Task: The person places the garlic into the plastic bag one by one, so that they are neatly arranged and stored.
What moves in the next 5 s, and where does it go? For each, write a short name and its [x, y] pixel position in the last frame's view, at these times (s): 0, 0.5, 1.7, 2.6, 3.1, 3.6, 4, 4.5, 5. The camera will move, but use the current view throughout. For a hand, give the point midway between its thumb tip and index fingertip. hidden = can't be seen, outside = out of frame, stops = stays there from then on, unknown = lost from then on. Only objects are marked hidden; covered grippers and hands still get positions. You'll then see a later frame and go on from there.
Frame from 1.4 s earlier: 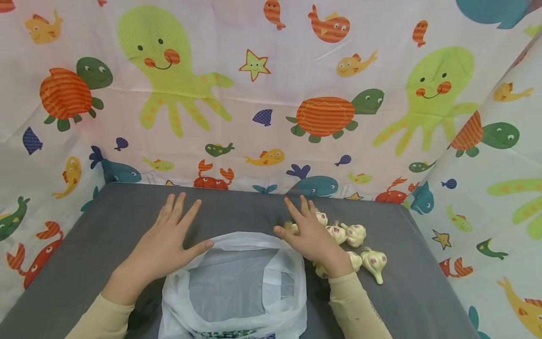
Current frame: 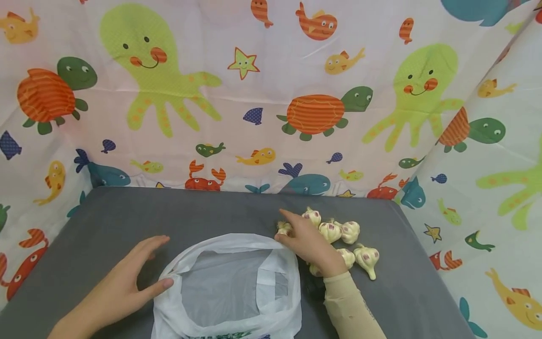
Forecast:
white garlic bulb with purple marks: [285, 229] [285, 229] [286, 228] [291, 223] [288, 224] [285, 224] [279, 228] [272, 233] [264, 238]
left hand: [178, 259] [179, 290] [183, 289] [181, 280] [180, 279] [179, 277] [179, 277] [182, 278] [183, 280]
right hand: [280, 221] [278, 226] [281, 223] [287, 217] [284, 217] [280, 218] [272, 223] [266, 228] [258, 234]

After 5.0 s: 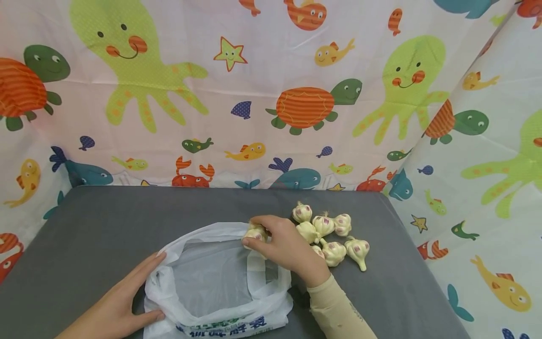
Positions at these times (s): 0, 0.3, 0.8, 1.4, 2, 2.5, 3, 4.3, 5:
white garlic bulb with purple marks: [256, 235] [251, 239] [247, 245] [243, 252] stops
right hand: [249, 231] [246, 234] [240, 241] [235, 251] [233, 250] [234, 250] [234, 247] [255, 228] [266, 220]

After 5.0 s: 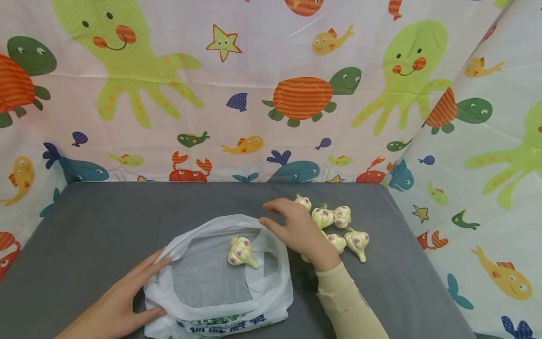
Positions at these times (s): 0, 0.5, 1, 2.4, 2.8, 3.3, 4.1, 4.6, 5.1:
right hand: [265, 215] [273, 210] [279, 207] [292, 213] [294, 215] [291, 217] [292, 224] stops

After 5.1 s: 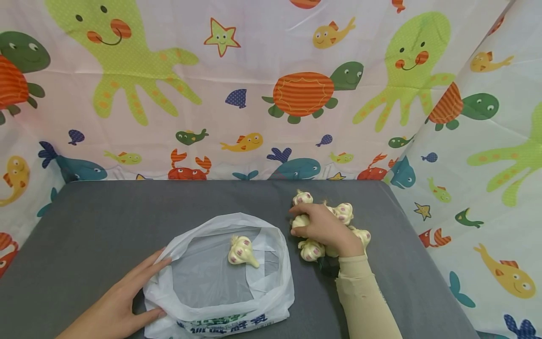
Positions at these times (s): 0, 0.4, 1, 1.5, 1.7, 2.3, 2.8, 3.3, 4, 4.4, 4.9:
white garlic bulb: [302, 224] [301, 223] [301, 219] [300, 218] [300, 218] [300, 218] [299, 218] [296, 218] [293, 220] [291, 221] [286, 222]
right hand: [292, 221] [292, 218] [292, 215] [291, 214] [291, 214] [291, 213] [289, 214] [288, 214] [283, 218] [281, 219] [277, 222]

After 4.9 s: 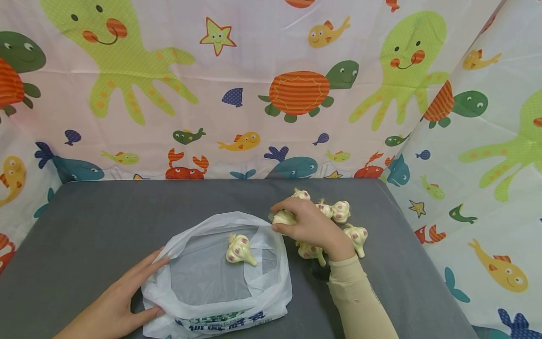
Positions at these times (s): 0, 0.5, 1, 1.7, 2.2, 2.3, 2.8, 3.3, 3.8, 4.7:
white garlic bulb: [284, 220] [282, 221] [280, 222] [276, 225] [272, 227] [271, 228] [267, 231] [263, 234] [259, 238] [253, 245]
right hand: [274, 220] [272, 220] [271, 222] [266, 225] [262, 227] [261, 227] [257, 231] [253, 235] [250, 237] [245, 244]

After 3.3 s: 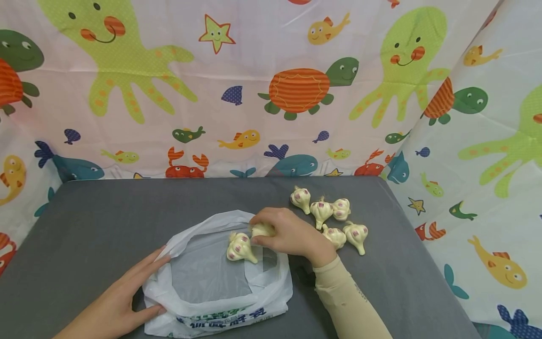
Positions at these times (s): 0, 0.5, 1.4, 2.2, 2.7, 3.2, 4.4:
white garlic bulb: [263, 233] [259, 236] [254, 243] stops
right hand: [253, 233] [250, 236] [246, 242] [242, 247] [241, 248] [241, 248] [248, 236]

